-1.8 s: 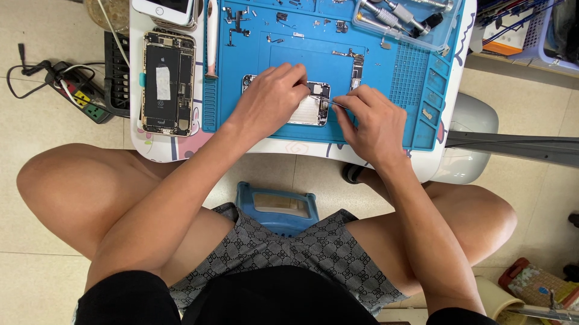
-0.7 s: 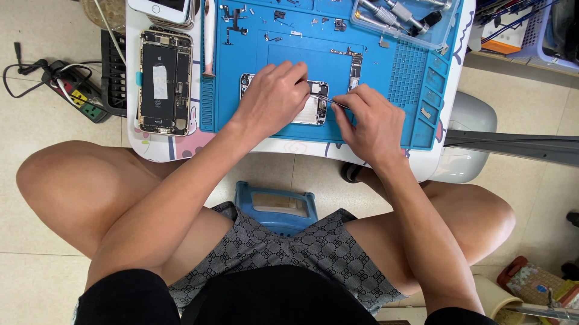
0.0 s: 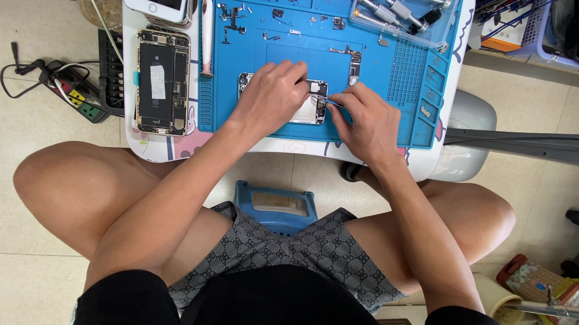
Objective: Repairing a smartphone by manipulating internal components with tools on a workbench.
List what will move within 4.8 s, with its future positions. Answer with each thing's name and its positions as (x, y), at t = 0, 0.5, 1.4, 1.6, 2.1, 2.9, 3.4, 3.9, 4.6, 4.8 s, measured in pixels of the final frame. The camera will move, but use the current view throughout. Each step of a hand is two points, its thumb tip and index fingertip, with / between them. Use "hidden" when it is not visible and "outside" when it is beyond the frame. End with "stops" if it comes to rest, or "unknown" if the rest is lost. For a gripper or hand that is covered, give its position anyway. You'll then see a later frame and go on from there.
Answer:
left hand: (304, 85)/(299, 91) (296, 84)/(296, 93) (303, 82)/(297, 93) (300, 80)/(298, 93) (297, 78)/(298, 92) (296, 75)/(297, 91) (309, 80)/(305, 92) (314, 83)/(306, 94) (309, 89)/(307, 92) (310, 89)/(307, 92)

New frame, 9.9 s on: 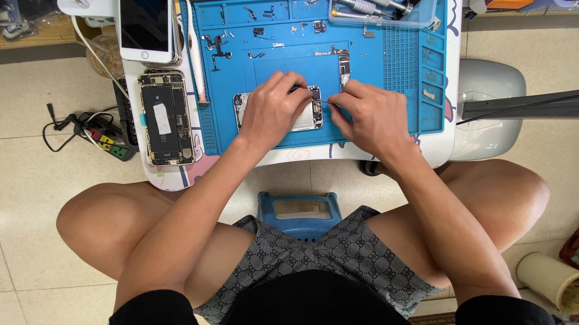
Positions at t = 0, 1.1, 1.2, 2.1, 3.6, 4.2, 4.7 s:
metal tweezers: (339, 104) (340, 105) (340, 105) (427, 125) (325, 107) (348, 89) (340, 80)
right hand: (332, 103)/(335, 102) (337, 103)/(336, 106) (337, 102)/(337, 105) (445, 144)/(420, 102) (316, 113)/(319, 111) (332, 89)/(334, 92) (324, 80)/(326, 86)

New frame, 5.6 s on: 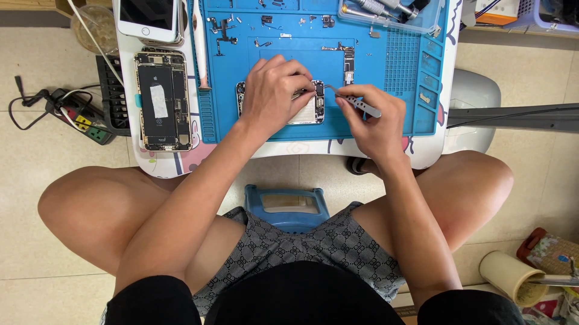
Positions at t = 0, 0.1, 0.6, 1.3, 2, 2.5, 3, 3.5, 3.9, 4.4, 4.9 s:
metal tweezers: (355, 101) (352, 103) (349, 95) (348, 97) (357, 92) (351, 100) (349, 101) (348, 101) (347, 100) (348, 101) (342, 104)
right hand: (339, 102)/(341, 91) (336, 104)/(336, 93) (335, 96)/(334, 90) (331, 98)/(331, 92) (344, 92)/(343, 87) (338, 99)/(337, 95) (338, 100)/(336, 95) (338, 100)/(336, 95) (336, 101)/(336, 95) (337, 99)/(337, 95) (330, 102)/(332, 99)

